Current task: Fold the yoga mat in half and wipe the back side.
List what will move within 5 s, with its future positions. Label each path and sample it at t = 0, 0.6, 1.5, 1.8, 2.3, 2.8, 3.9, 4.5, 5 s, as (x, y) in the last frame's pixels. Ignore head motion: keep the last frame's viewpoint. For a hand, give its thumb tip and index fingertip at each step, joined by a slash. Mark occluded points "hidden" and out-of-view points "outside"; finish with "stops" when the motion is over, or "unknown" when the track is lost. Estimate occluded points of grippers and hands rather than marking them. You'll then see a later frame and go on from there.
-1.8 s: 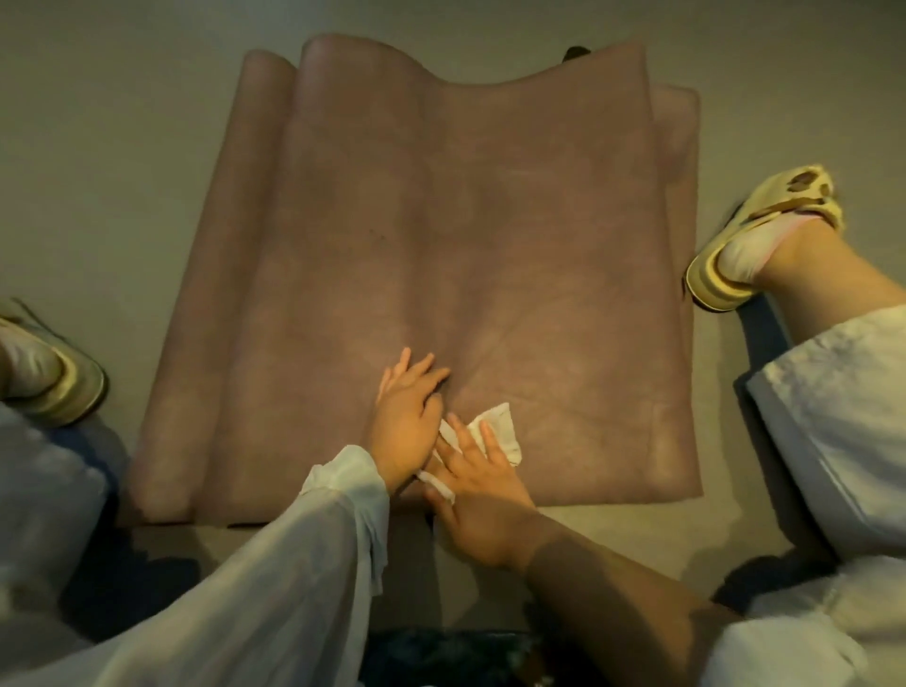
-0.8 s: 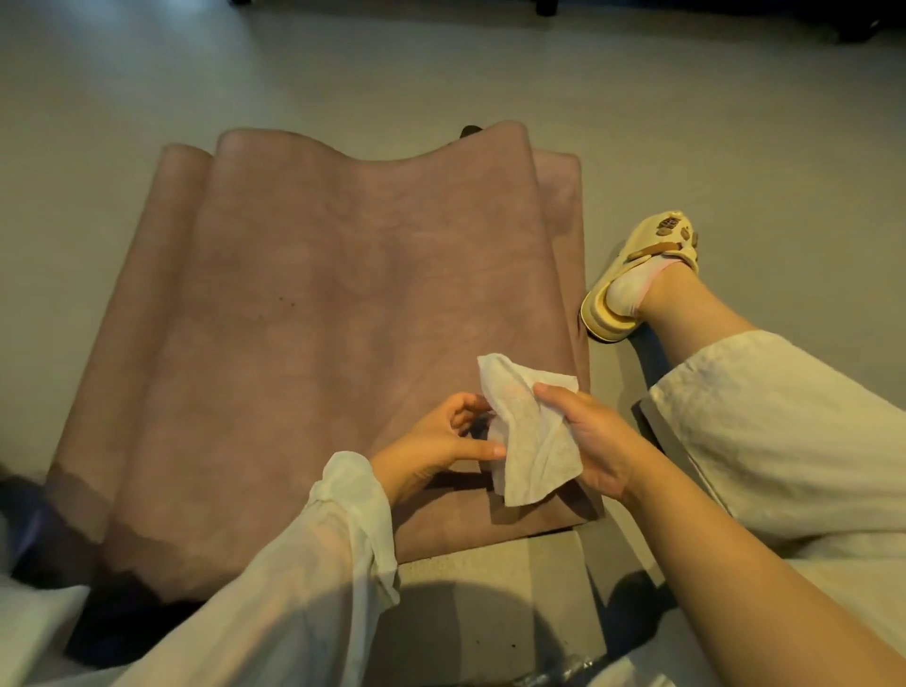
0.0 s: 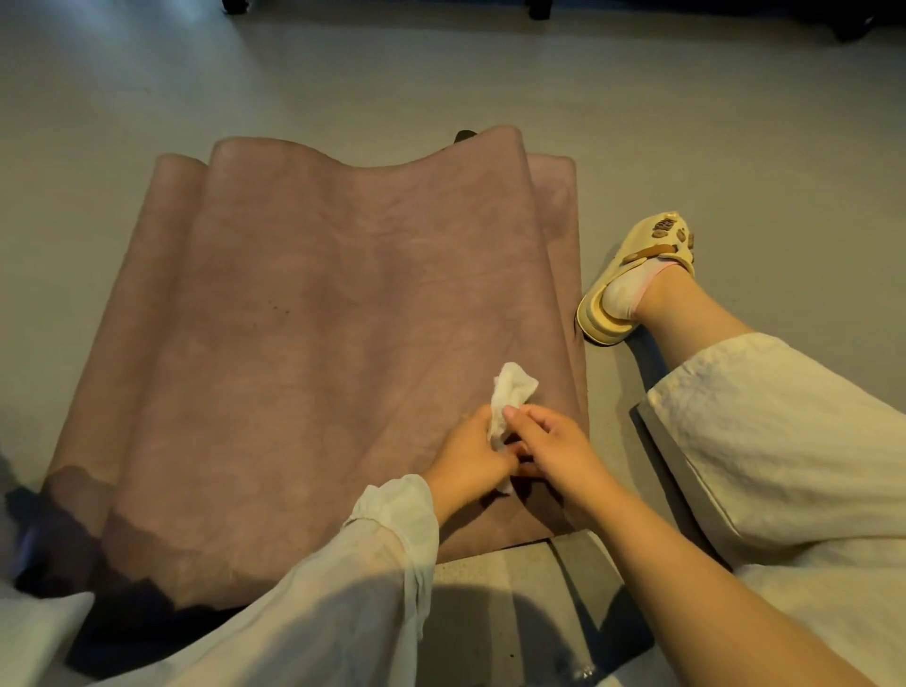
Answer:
mauve yoga mat: (333, 354) (333, 354) (333, 354) (333, 354) (333, 354) (333, 354) (340, 342) (377, 318) (372, 331)
white cleaning wipe: (508, 411) (457, 466) (482, 351) (486, 274) (545, 303) (562, 438) (397, 381) (33, 491) (92, 473)
left hand: (517, 449)/(524, 414) (453, 491)/(489, 438) (488, 362)/(481, 324) (498, 285)/(483, 256) (552, 321)/(551, 282) (578, 471)/(591, 419) (413, 415)/(427, 405) (4, 503)/outside (86, 521)/(69, 437)
right hand: (499, 407)/(487, 424) (565, 422)/(553, 412) (572, 384)/(561, 352) (572, 385)/(564, 354) (581, 387)/(581, 365) (603, 403)/(593, 398) (446, 433)/(449, 337) (168, 502)/(107, 439) (281, 518)/(275, 430)

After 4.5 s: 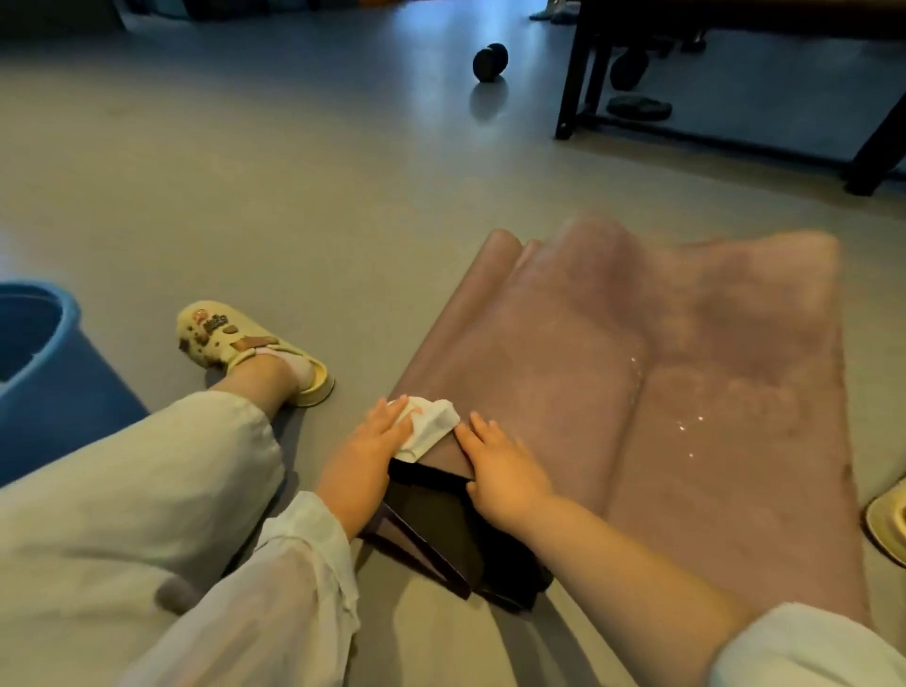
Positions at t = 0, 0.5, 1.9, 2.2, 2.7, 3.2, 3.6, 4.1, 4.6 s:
mauve yoga mat: (623, 411) (609, 418) (603, 441) (603, 441) (603, 441) (603, 441) (603, 441) (601, 419) (560, 423)
white cleaning wipe: (422, 426) (447, 432) (432, 464) (415, 509) (459, 440) (502, 348) (515, 290) (459, 278) (433, 397)
left hand: (409, 425)/(416, 386) (427, 462)/(450, 403) (438, 514)/(439, 458) (396, 571)/(412, 523) (463, 472)/(464, 443) (514, 369)/(510, 348) (530, 314)/(517, 284) (463, 306)/(458, 281) (430, 417)/(439, 394)
right hand: (470, 478)/(453, 413) (526, 539)/(552, 466) (518, 642)/(517, 560) (514, 565)/(506, 505) (520, 478)/(514, 439) (521, 475)/(521, 457) (518, 476)/(515, 452) (504, 476)/(499, 449) (477, 483)/(472, 439)

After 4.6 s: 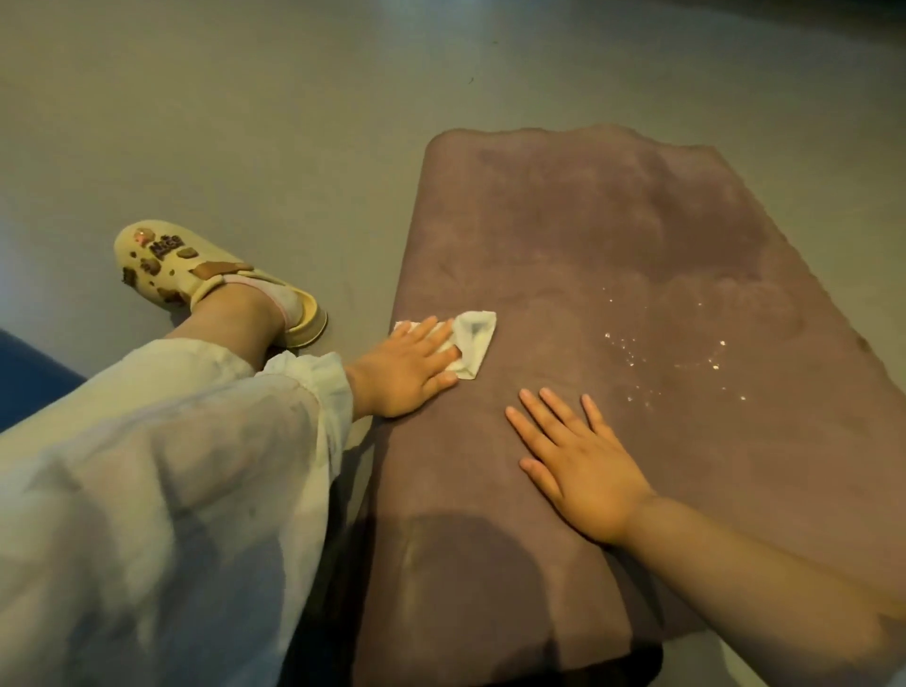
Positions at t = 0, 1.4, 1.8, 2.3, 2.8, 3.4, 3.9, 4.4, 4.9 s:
mauve yoga mat: (609, 361) (609, 361) (609, 361) (623, 372) (638, 399) stops
white cleaning wipe: (454, 343) (558, 383) (583, 450) (581, 543) (522, 599) (550, 357) (551, 255) (465, 313) (566, 605)
left hand: (453, 370)/(460, 337) (576, 437)/(563, 378) (603, 520)/(592, 442) (567, 633)/(589, 542) outside/(483, 609) (576, 400)/(554, 345) (568, 274)/(550, 241) (476, 339)/(479, 302) (533, 676)/(563, 639)
right hand: (522, 453)/(512, 400) (741, 657)/(715, 576) (675, 641)/(657, 556) (818, 620)/(767, 541) outside/(700, 633) (716, 512)/(722, 485) (726, 513)/(723, 484) (726, 511)/(721, 480) (726, 519)/(722, 485)

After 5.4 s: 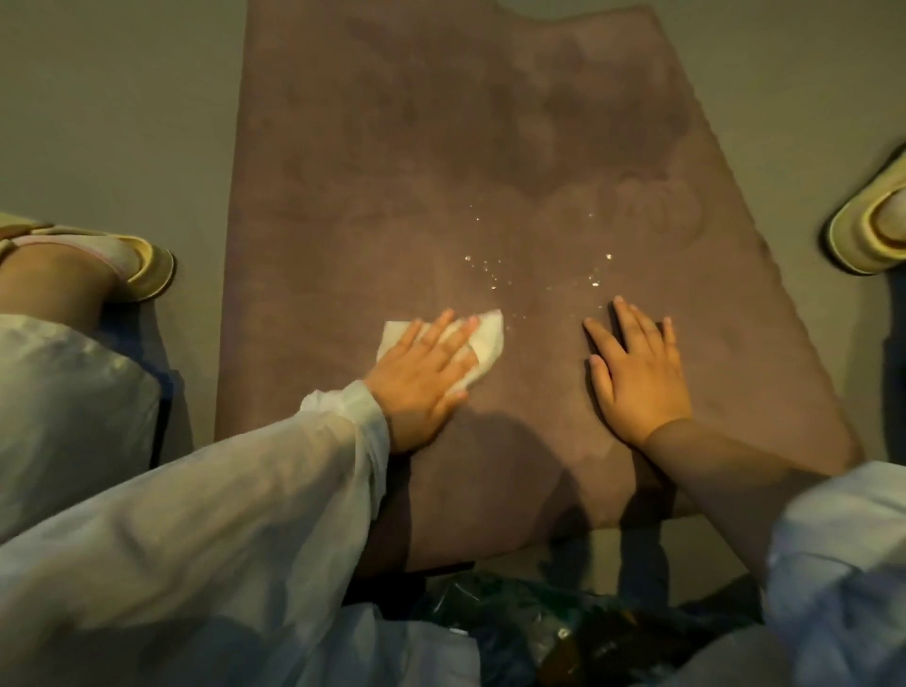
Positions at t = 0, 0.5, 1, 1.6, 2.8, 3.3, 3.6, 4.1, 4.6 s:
white cleaning wipe: (446, 347) (269, 367) (432, 438) (410, 165) (478, 270) (481, 165) (503, 309) (484, 456) (428, 481)
left hand: (464, 387)/(471, 348) (304, 407)/(276, 380) (432, 485)/(441, 453) (438, 177)/(423, 147) (483, 290)/(489, 264) (504, 174)/(507, 135) (530, 323)/(554, 292) (505, 430)/(516, 367) (382, 332)/(390, 303)
right hand: (592, 353)/(592, 326) (597, 356)/(596, 326) (598, 355)/(596, 329) (599, 350)/(602, 326) (603, 349)/(603, 326) (600, 348)/(602, 326) (600, 349)/(602, 326) (520, 392)/(513, 359) (453, 521)/(411, 479)

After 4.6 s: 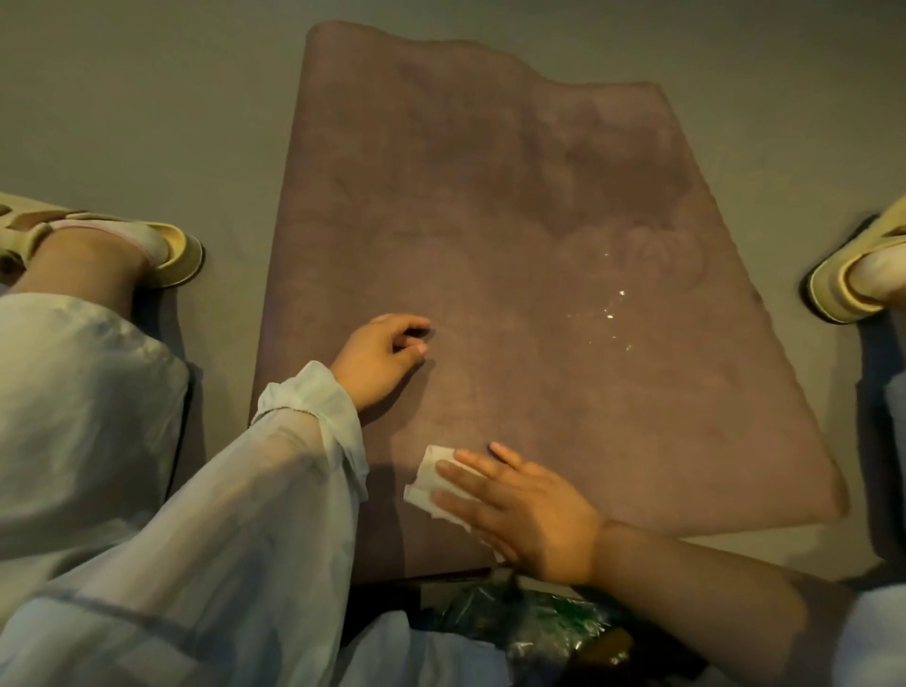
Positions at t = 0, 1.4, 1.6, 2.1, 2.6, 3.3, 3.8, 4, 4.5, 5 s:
white cleaning wipe: (453, 489) (395, 441) (384, 479) (596, 446) (537, 490) (792, 448) (557, 415) (545, 356) (528, 296) (532, 280)
left hand: (418, 342)/(425, 317) (378, 305)/(392, 287) (387, 317)/(397, 297) (473, 381)/(479, 337) (506, 383)/(516, 346) (515, 377)/(521, 345) (500, 323)/(508, 300) (491, 302)/(493, 282) (502, 298)/(491, 280) (496, 304)/(487, 270)
right hand: (476, 530)/(437, 486) (354, 496)/(342, 486) (341, 570)/(312, 532) (564, 478)/(569, 422) (516, 535)/(515, 472) (754, 433)/(799, 418) (526, 423)/(545, 375) (510, 363)/(523, 316) (501, 264)/(507, 225) (510, 307)/(506, 266)

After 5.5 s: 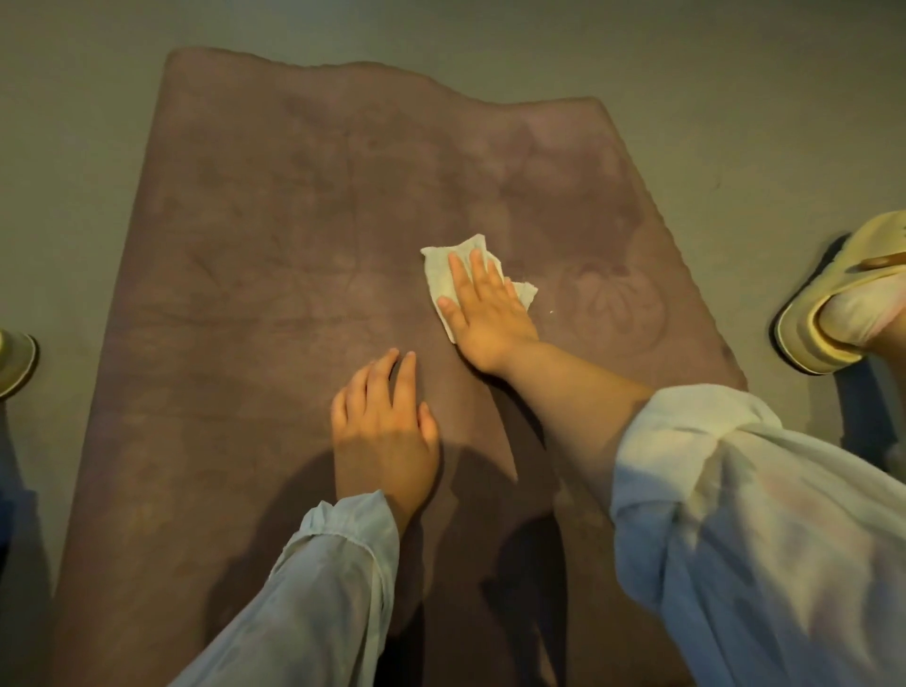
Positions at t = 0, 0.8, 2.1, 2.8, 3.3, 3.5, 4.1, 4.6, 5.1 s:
white cleaning wipe: (471, 285) (658, 291) (677, 318) (433, 387) (428, 307) (459, 384) (586, 351) (684, 386) (587, 448)
left hand: (413, 403)/(400, 359) (418, 403)/(401, 361) (421, 405)/(402, 363) (388, 388)/(375, 356) (401, 390)/(391, 359) (406, 391)/(394, 361) (418, 393)/(399, 372) stops
right hand: (443, 296)/(453, 254) (643, 299)/(685, 271) (660, 330)/(681, 299) (400, 426)/(390, 372) (397, 337)/(409, 286) (425, 419)/(447, 361) (552, 361)/(565, 325) (647, 392)/(681, 357) (550, 467)/(577, 420)

